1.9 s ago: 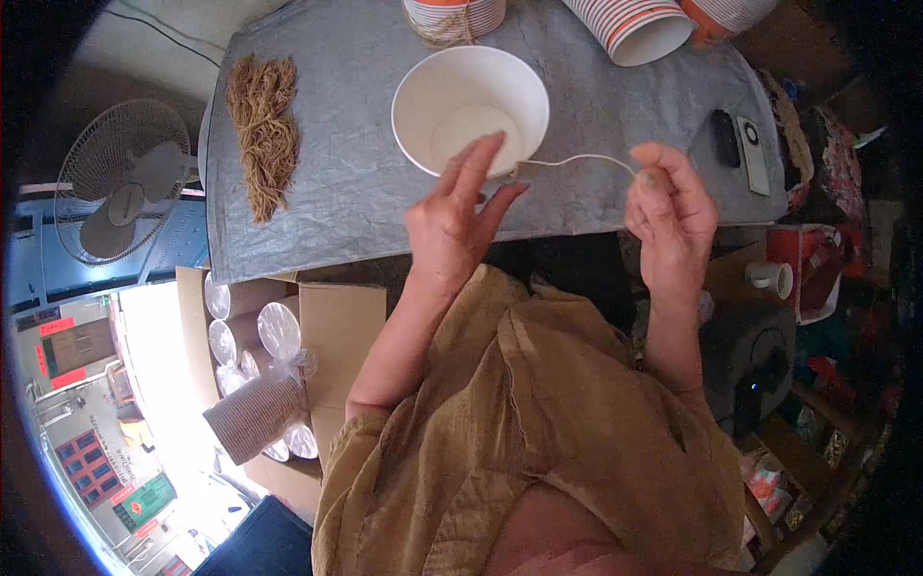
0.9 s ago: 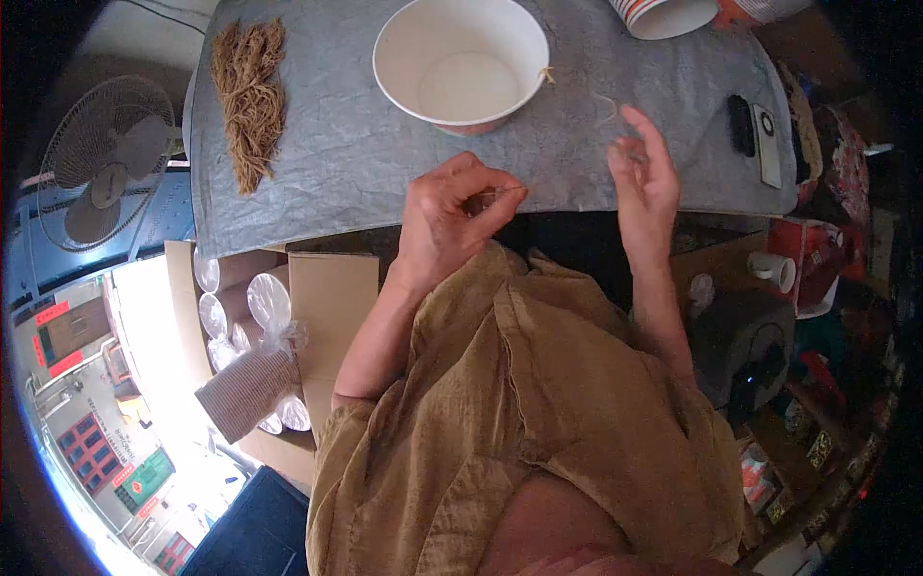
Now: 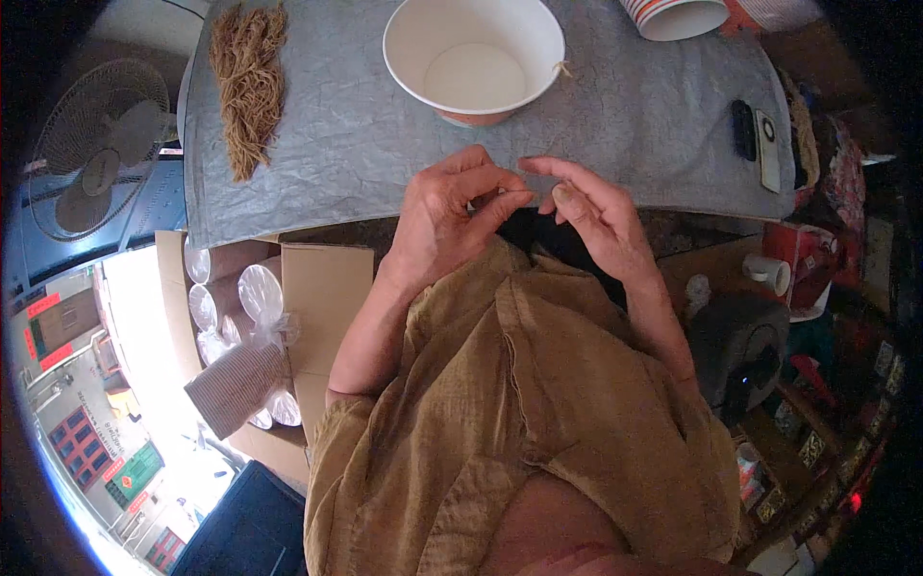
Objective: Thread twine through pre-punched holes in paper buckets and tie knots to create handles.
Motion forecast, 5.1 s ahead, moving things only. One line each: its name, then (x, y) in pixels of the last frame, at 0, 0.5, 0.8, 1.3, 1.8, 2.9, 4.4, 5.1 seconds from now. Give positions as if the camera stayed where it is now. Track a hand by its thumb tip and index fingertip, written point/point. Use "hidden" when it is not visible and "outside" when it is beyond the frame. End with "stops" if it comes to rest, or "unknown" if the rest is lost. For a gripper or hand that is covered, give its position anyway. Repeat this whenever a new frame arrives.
orange printed paper bucket with white inside: (473, 55) (473, 55) (470, 48) (461, 68) (472, 112) (471, 116) (447, 74) (459, 67)
short piece of twine: (537, 193) (573, 157) outside (482, 45) (478, 93) (481, 95) hidden hidden
left hand: (519, 198)/(516, 191) (490, 174)/(487, 159) (457, 127)/(456, 106) (426, 154)/(438, 136) (442, 207)/(449, 192) (448, 207)/(450, 194) (444, 166)/(455, 146) (471, 150)/(478, 138)
right hand: (559, 186)/(542, 167) (593, 154)/(588, 157) outside (492, 72)/(501, 86) (496, 157)/(505, 162) (491, 165)/(498, 166) (483, 139)/(470, 124) (501, 157)/(491, 164)

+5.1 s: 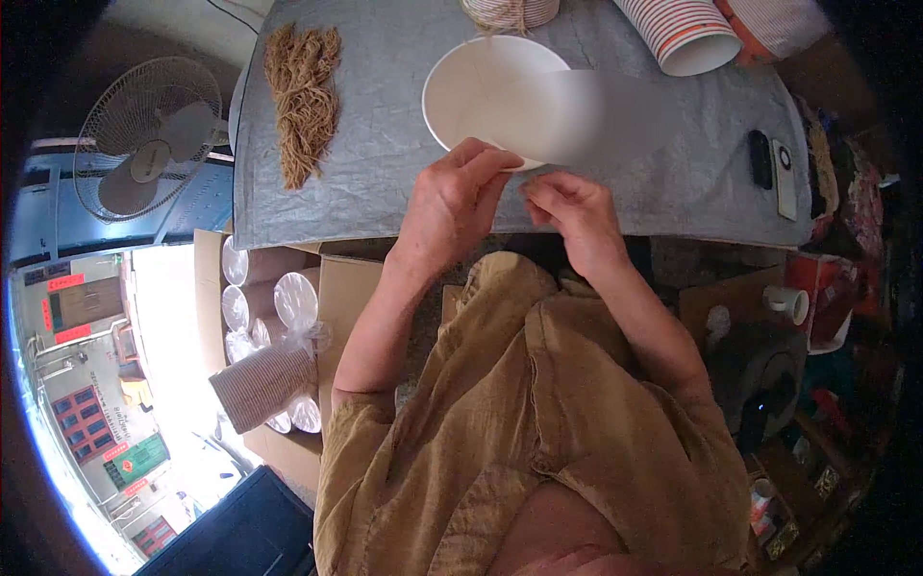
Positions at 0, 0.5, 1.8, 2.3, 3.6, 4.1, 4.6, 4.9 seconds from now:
orange printed paper bucket with white inside: (500, 101) (526, 111) (521, 103) (521, 103) (521, 103) (521, 103) (539, 97) (561, 111)
short piece of twine: hidden (558, 124) (544, 138) (549, 94) (561, 105) (583, 94) (581, 99) (562, 123)
left hand: (508, 175)/(515, 164) (518, 173)/(510, 175) (517, 149)/(514, 141) (549, 146)/(549, 155) (539, 154)/(545, 160) (533, 145)/(538, 148) (531, 153)/(534, 144) (534, 149)/(535, 139)
right hand: (534, 183)/(525, 190) (573, 135)/(575, 129) (557, 169)/(559, 157) (554, 175)/(559, 161) (574, 140)/(579, 144) (571, 139)/(573, 137) (557, 119)/(557, 131) (553, 125)/(550, 136)

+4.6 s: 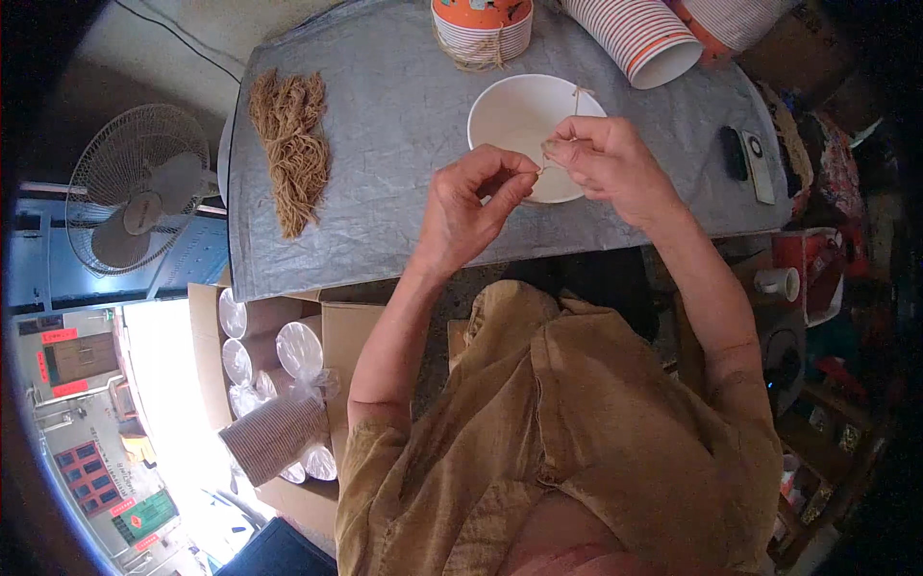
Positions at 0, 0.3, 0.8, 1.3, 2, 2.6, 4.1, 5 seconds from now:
orange printed paper bucket with white inside: (537, 130) (557, 141) (564, 147) (564, 147) (564, 147) (564, 147) (573, 150) (574, 152)
short piece of twine: (568, 127) (554, 151) (545, 159) (545, 163) (558, 154) (559, 158) (572, 166) (569, 174)
left hand: (527, 182)/(529, 173) (530, 178)/(530, 169) (532, 182)/(532, 173) (530, 176)/(524, 170) (536, 171)/(534, 161) (543, 171)/(542, 164) (548, 186)/(543, 178) (547, 185)/(546, 178)
right hand: (549, 148)/(549, 159) (545, 154)/(543, 164) (545, 155)/(541, 165) (547, 153)/(547, 166) (560, 177)/(557, 167) (560, 170)/(558, 174) (566, 182)/(561, 176) (561, 181)/(562, 182)

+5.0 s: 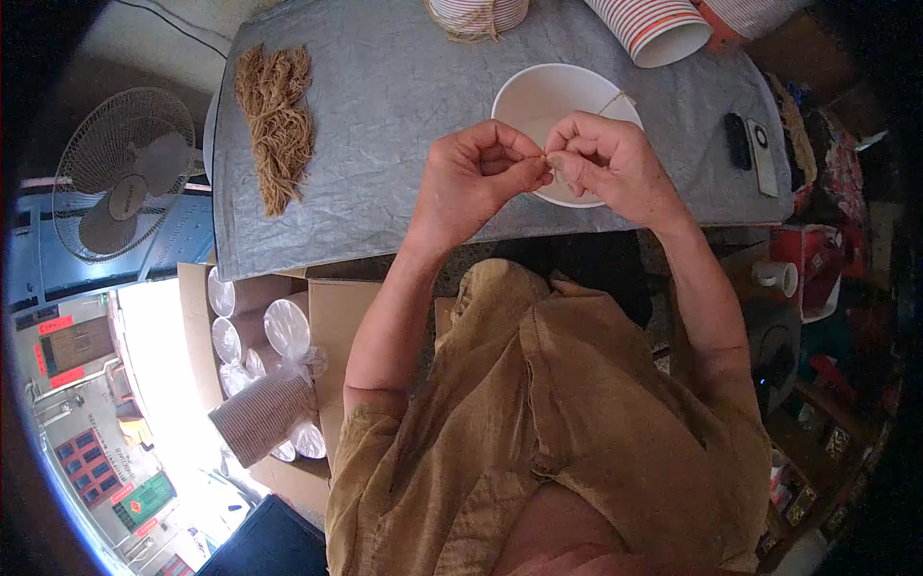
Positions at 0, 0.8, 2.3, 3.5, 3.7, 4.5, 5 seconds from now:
orange printed paper bucket with white inside: (567, 127) (567, 127) (583, 135) (639, 15) outside outside outside
short piece of twine: (562, 153) hidden (567, 144) (523, 28) outside outside outside
left hand: (539, 164)/(538, 156) (539, 156)/(535, 151) (547, 160)/(544, 151) (582, 86)/(582, 65) (559, 14)/outside outside outside
right hand: (554, 160)/(555, 161) (554, 152)/(549, 151) (591, 135)/(595, 144) (745, 92)/(699, 31) (749, 47)/(705, 5) unknown

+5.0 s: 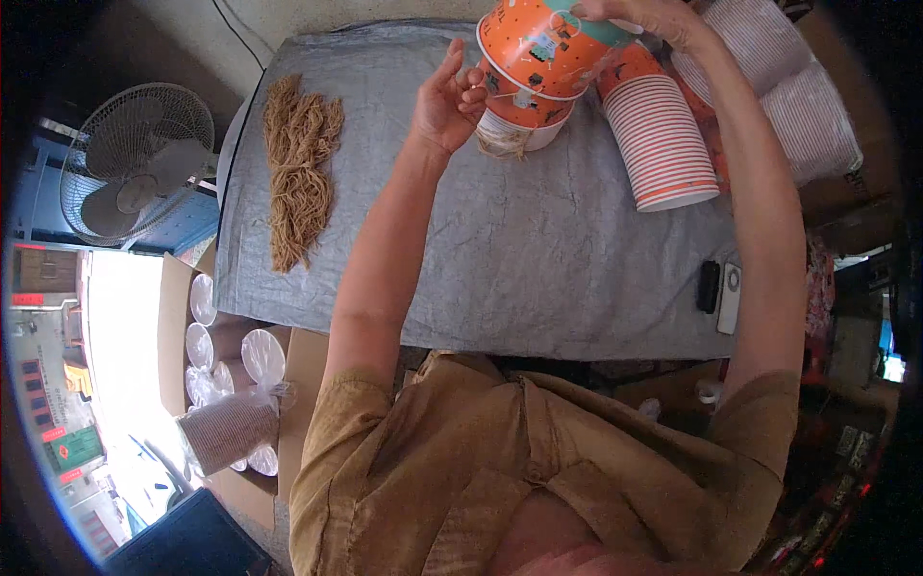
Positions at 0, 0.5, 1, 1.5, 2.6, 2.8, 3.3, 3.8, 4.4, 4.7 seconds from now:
orange printed paper bucket with white inside: (545, 43) (541, 60) (540, 70) (542, 76) (549, 81) (558, 76) (552, 80) stops
short piece of twine: (505, 95) (504, 118) (504, 121) (513, 123) (509, 126) stops
left hand: (455, 57)/(468, 39) (467, 88)/(472, 74) (457, 67)/(465, 77) (473, 87)/(476, 95) (484, 76)/(481, 84) (485, 73)/(481, 79) stops
right hand: (583, 15)/outside (565, 39)/outside (560, 50)/outside (560, 50)/outside (556, 56)/outside (574, 59)/(550, 8) (562, 59)/(554, 9) (566, 60)/(552, 5) (562, 63)/(551, 9) (563, 64)/(552, 16)

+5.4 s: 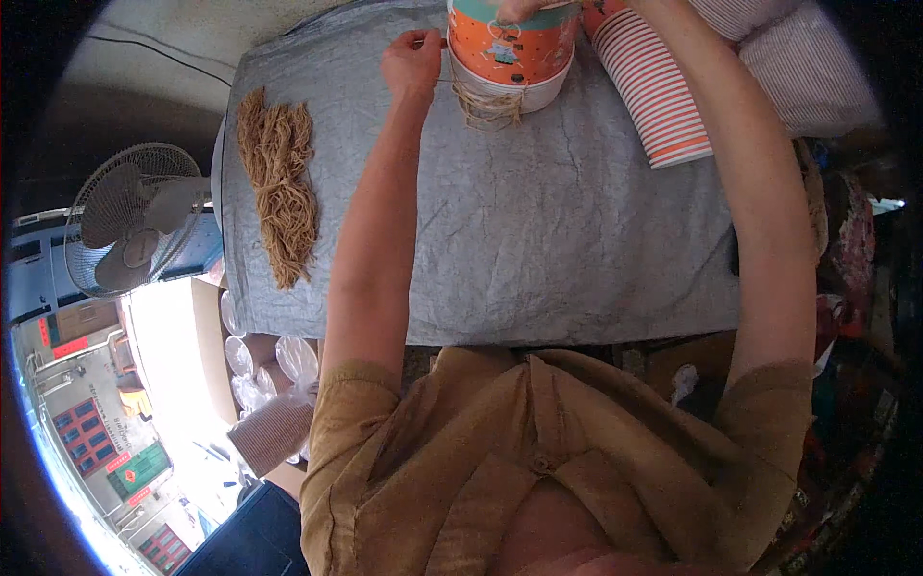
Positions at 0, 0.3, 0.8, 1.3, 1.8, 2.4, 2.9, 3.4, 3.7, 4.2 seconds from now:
orange printed paper bucket with white inside: (682, 157) (682, 157) (682, 157) (695, 147) (701, 145) (704, 253) (544, 229) (523, 251) (527, 259) (527, 259)
short piece of twine: hidden hidden hidden hidden hidden hidden hidden hidden (449, 274) (555, 340)
left hand: (438, 33)/(433, 34) (438, 25)/(434, 28) (402, 51)/(401, 59) (665, 146)/(664, 135) (699, 147)/(686, 134) (651, 156)/(649, 148) (313, 211)/(308, 206) (307, 215)/(304, 213) (465, 309)/(464, 302) (523, 352)/(526, 348)
right hand: (513, 20)/outside (516, 17)/outside (454, 34)/outside (726, 143)/(709, 139) (719, 132)/(711, 125) (720, 280)/(722, 284) (519, 293)/(519, 290) (525, 343)/(520, 339) (520, 358)/(503, 349) (582, 338)/(576, 347)

